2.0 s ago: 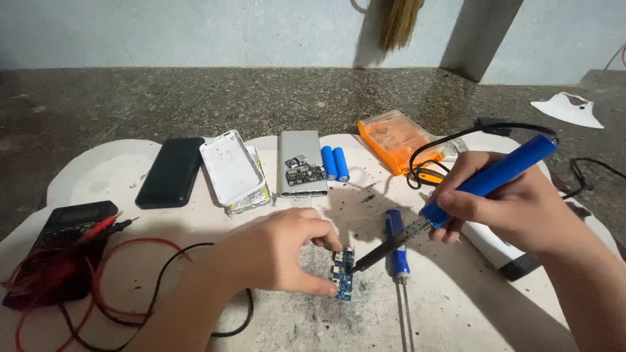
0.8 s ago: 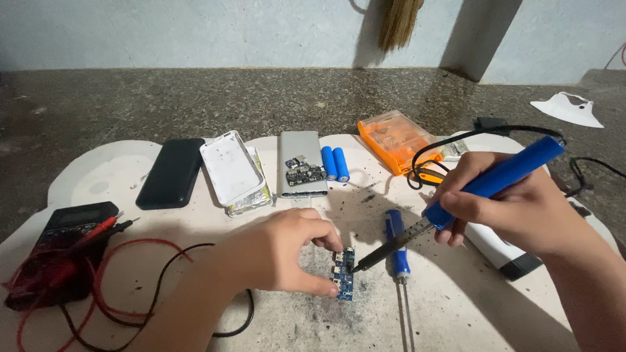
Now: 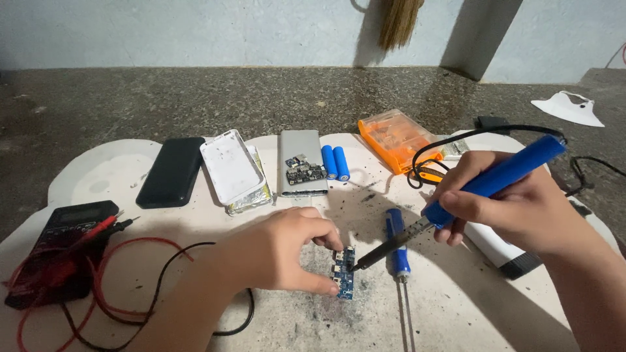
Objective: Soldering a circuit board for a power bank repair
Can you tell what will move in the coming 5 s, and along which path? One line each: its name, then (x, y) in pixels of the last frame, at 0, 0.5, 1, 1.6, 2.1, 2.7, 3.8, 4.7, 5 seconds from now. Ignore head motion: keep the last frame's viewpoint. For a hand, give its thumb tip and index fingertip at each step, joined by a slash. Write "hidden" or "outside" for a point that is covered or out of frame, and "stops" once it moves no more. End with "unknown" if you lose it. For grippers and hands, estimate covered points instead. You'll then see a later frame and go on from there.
blue-handled soldering iron: (464, 195) (463, 195) (461, 195) (464, 195) (472, 188) (466, 194) (469, 192) (494, 166) (497, 167)
small blue circuit board: (343, 273) (343, 273) (343, 272) (344, 272) (345, 273) (346, 274) (345, 274) (347, 271) (337, 259)
left hand: (332, 292)/(337, 254) (333, 292)/(337, 255) (332, 293)/(336, 254) (332, 293)/(337, 254) (331, 292)/(341, 255) (333, 292)/(341, 253) (333, 291)/(342, 253) (355, 299)/(356, 258) (352, 277)/(350, 262)
right hand: (442, 199)/(445, 206) (443, 199)/(442, 205) (443, 201)/(443, 206) (444, 200)/(447, 207) (455, 192)/(453, 198) (446, 200)/(445, 208) (451, 196)/(451, 203) (493, 125)/(499, 162) (494, 130)/(507, 164)

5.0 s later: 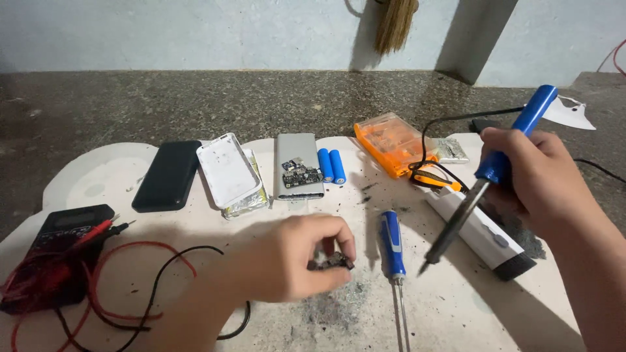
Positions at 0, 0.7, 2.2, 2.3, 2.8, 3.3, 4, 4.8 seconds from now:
blue-handled soldering iron: (491, 170) (453, 226) (443, 186) stops
small blue circuit board: (334, 262) (334, 273) (348, 287) stops
left hand: (349, 280)/(347, 264) (319, 290)/(328, 265) (345, 280)/(340, 275) (350, 286)/(342, 282) stops
right hand: (488, 133)/(501, 167) (420, 200)/(462, 221) (437, 155)/(449, 172) (436, 157)/(448, 173) (438, 155)/(453, 172) (435, 158)/(451, 175) stops

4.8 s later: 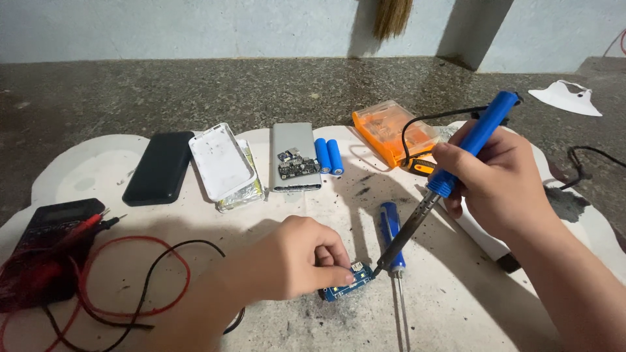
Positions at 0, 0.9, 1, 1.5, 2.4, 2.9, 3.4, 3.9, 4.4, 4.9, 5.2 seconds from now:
blue-handled soldering iron: (443, 181) (442, 184) (442, 183) (443, 184) (439, 192) (434, 193) (443, 184) stops
right hand: (436, 149)/(449, 168) (434, 151)/(447, 168) (433, 152)/(446, 167) (433, 152)/(446, 168) (432, 159)/(443, 173) (429, 161)/(441, 171) (437, 151)/(447, 164) (436, 147)/(448, 161) stops

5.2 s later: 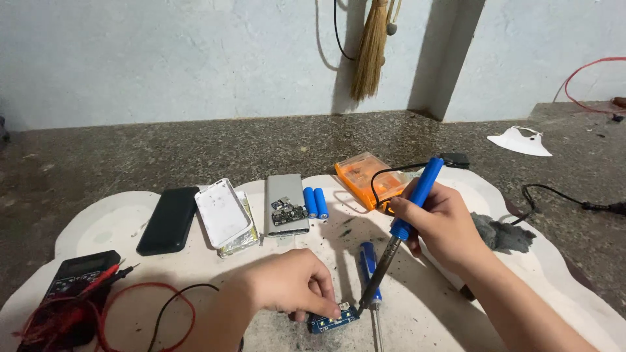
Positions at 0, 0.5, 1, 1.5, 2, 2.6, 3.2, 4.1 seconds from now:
small blue circuit board: (334, 320) (335, 319) (335, 319) (335, 320) (335, 320) (334, 320) (334, 320) (334, 297)
left hand: (338, 316)/(327, 312) (339, 317)/(328, 314) (339, 317)/(327, 312) (338, 317)/(329, 313) (339, 317)/(327, 314) (338, 317)/(328, 314) (338, 317)/(329, 314) (341, 312)/(325, 296)

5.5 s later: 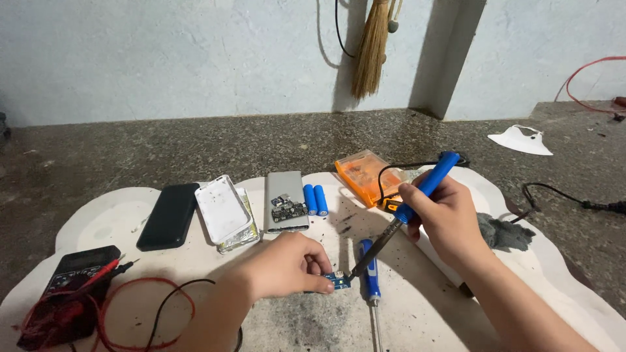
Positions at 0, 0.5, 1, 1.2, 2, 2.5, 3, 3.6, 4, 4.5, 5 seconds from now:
left hand: (334, 293)/(326, 279) (332, 293)/(326, 279) (333, 293)/(328, 280) (333, 283)/(322, 274) (327, 282)/(326, 268) stops

